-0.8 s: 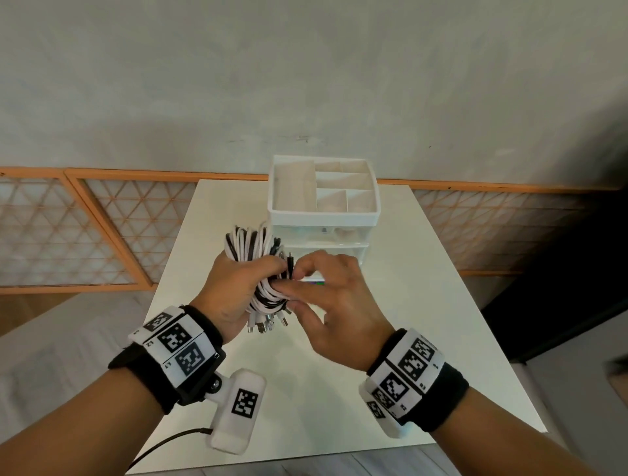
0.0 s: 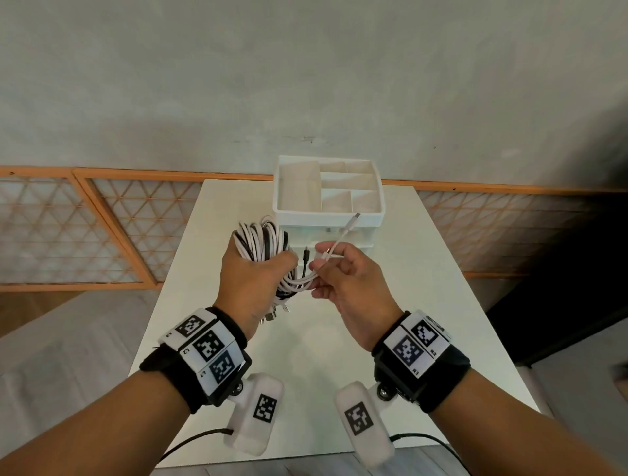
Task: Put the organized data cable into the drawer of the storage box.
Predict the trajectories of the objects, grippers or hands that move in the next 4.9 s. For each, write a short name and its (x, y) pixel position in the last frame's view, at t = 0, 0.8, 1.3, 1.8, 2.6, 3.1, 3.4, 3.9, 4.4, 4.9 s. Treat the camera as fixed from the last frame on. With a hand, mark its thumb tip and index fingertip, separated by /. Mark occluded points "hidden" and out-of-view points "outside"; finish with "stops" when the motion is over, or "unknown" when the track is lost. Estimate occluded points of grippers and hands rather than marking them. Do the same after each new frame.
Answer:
bundle of black and white data cables: (270, 265) (277, 269) (271, 262) (274, 263) (261, 268) (255, 260) (277, 256) (310, 226) (314, 232) (304, 229)
left hand: (295, 256)/(282, 243) (299, 217)/(294, 237) (297, 244)/(290, 239) (301, 236)/(296, 240) (283, 228)/(282, 236) (280, 228)/(282, 237) (298, 228)/(298, 230) (332, 207)/(325, 209) (333, 214)/(326, 214) (325, 210)/(319, 213)
right hand: (316, 263)/(316, 249) (302, 267)/(304, 267) (303, 268)/(320, 251) (304, 267)/(300, 255) (284, 264)/(288, 246) (276, 254)/(273, 246) (303, 250)/(294, 245) (332, 229)/(328, 221) (332, 232)/(335, 229) (316, 220)/(320, 216)

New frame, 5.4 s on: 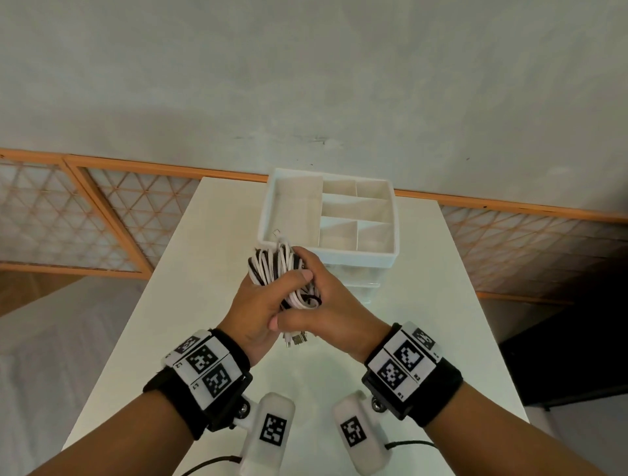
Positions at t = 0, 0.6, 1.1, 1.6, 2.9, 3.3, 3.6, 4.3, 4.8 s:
bundle of black and white data cables: (285, 288) (289, 299) (309, 299) (343, 292) (311, 315) (320, 311) (328, 320) (324, 309) (320, 302)
translucent storage box drawer: (332, 283) (332, 283) (332, 283) (332, 283) (309, 323) (314, 317) (314, 317) (316, 311) (317, 303)
left hand: (305, 276)/(310, 268) (308, 309)/(317, 302) (318, 309)/(320, 285) (314, 307)/(316, 299) (290, 314)/(278, 295) (311, 317)/(304, 287) (314, 311)/(303, 284) (306, 299)/(309, 287) (304, 301)/(306, 291)
right hand: (277, 323)/(278, 254) (270, 336)/(279, 258) (286, 329)/(292, 260) (327, 314)/(329, 252) (314, 337)/(286, 293) (302, 343)/(310, 304) (318, 330)/(320, 298) (322, 340)/(326, 308) (323, 327)/(326, 303)

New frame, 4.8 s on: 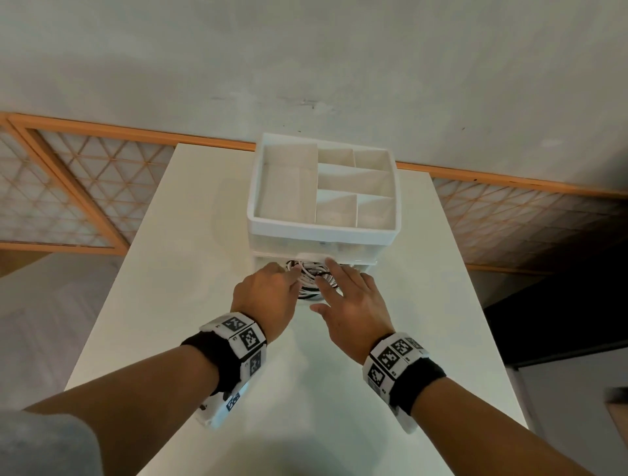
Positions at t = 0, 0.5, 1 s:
bundle of black and white data cables: (312, 280) (305, 270) (311, 266)
right hand: (319, 307)/(322, 283) (326, 292)/(315, 285) unknown

